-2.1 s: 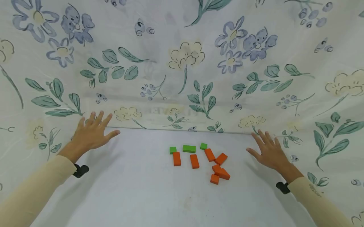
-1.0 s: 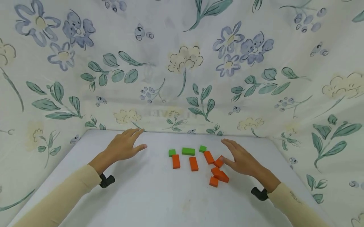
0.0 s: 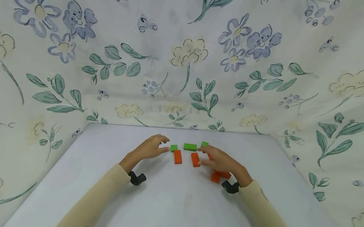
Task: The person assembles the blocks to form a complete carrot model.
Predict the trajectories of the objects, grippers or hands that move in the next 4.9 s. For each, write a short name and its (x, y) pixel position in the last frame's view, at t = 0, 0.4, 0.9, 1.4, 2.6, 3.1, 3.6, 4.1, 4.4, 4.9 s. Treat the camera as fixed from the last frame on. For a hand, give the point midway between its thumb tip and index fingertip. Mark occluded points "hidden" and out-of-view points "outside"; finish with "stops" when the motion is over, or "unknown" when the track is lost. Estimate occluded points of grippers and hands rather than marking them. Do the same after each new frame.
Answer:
orange rectangular block: (178, 157) (178, 157) (178, 156) (177, 156) (178, 158) (174, 163) (174, 164) (175, 165) (175, 167) (176, 169)
orange rectangular block: (195, 160) (195, 160) (195, 160) (195, 159) (195, 160) (194, 160) (195, 161) (193, 160) (188, 170) (184, 171)
left hand: (165, 146) (173, 155) (174, 157) (172, 157) (172, 158) (170, 163) (170, 164) (170, 164) (171, 167) (172, 170)
right hand: (195, 157) (194, 159) (193, 161) (192, 161) (192, 161) (192, 161) (192, 162) (191, 161) (186, 170) (181, 172)

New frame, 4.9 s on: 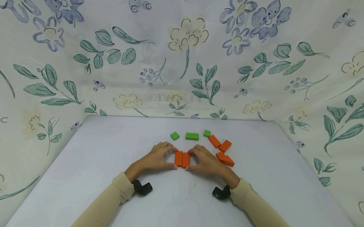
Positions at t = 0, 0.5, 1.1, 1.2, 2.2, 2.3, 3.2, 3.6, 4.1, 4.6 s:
orange rectangular block: (214, 141) (214, 141) (214, 141) (214, 141) (214, 141) (214, 141) (214, 142) (213, 143) (213, 143) (203, 146)
right hand: (183, 162) (183, 160) (183, 160) (183, 160) (183, 159) (184, 156) (211, 141) (209, 142) (209, 143) (200, 148)

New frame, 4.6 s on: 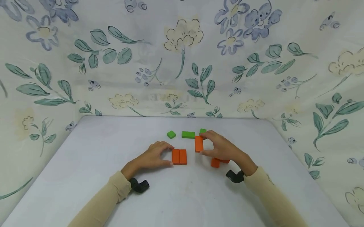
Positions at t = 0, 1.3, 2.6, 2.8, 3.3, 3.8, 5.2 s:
orange rectangular block: (199, 144) (190, 156) stops
orange square block: (216, 152) (216, 152) (216, 152) (216, 152) (216, 152) (216, 152) (205, 152)
right hand: (196, 145) (187, 158) (186, 158) (187, 158) (202, 149) (214, 155) (204, 153)

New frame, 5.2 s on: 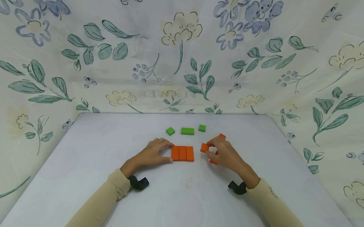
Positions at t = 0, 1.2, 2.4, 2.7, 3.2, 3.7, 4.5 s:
orange square block: (205, 148) (182, 163) stops
right hand: (203, 150) (180, 164) (180, 166) (180, 165) (193, 156) (213, 161) (210, 164)

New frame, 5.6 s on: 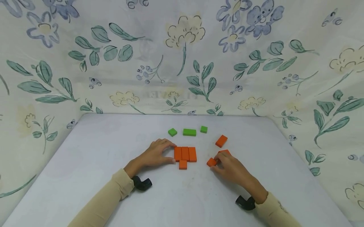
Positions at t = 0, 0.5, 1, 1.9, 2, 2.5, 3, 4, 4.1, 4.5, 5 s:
orange square block: (212, 163) (213, 163) (198, 163) (191, 164) stops
right hand: (210, 166) (212, 165) (197, 166) (189, 166) (189, 166) (189, 166) (189, 167) (195, 158) (202, 150) (218, 138) (221, 142)

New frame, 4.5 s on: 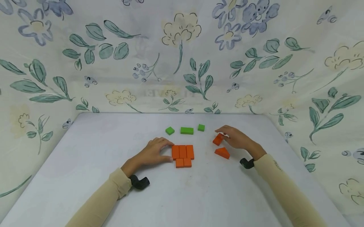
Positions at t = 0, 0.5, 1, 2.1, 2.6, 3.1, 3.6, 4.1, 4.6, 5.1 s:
orange rectangular block: (218, 139) (219, 140) (219, 139) (208, 143) (191, 165) (184, 172) stops
right hand: (216, 136) (218, 140) (219, 141) (208, 146) (191, 165) (183, 172) stops

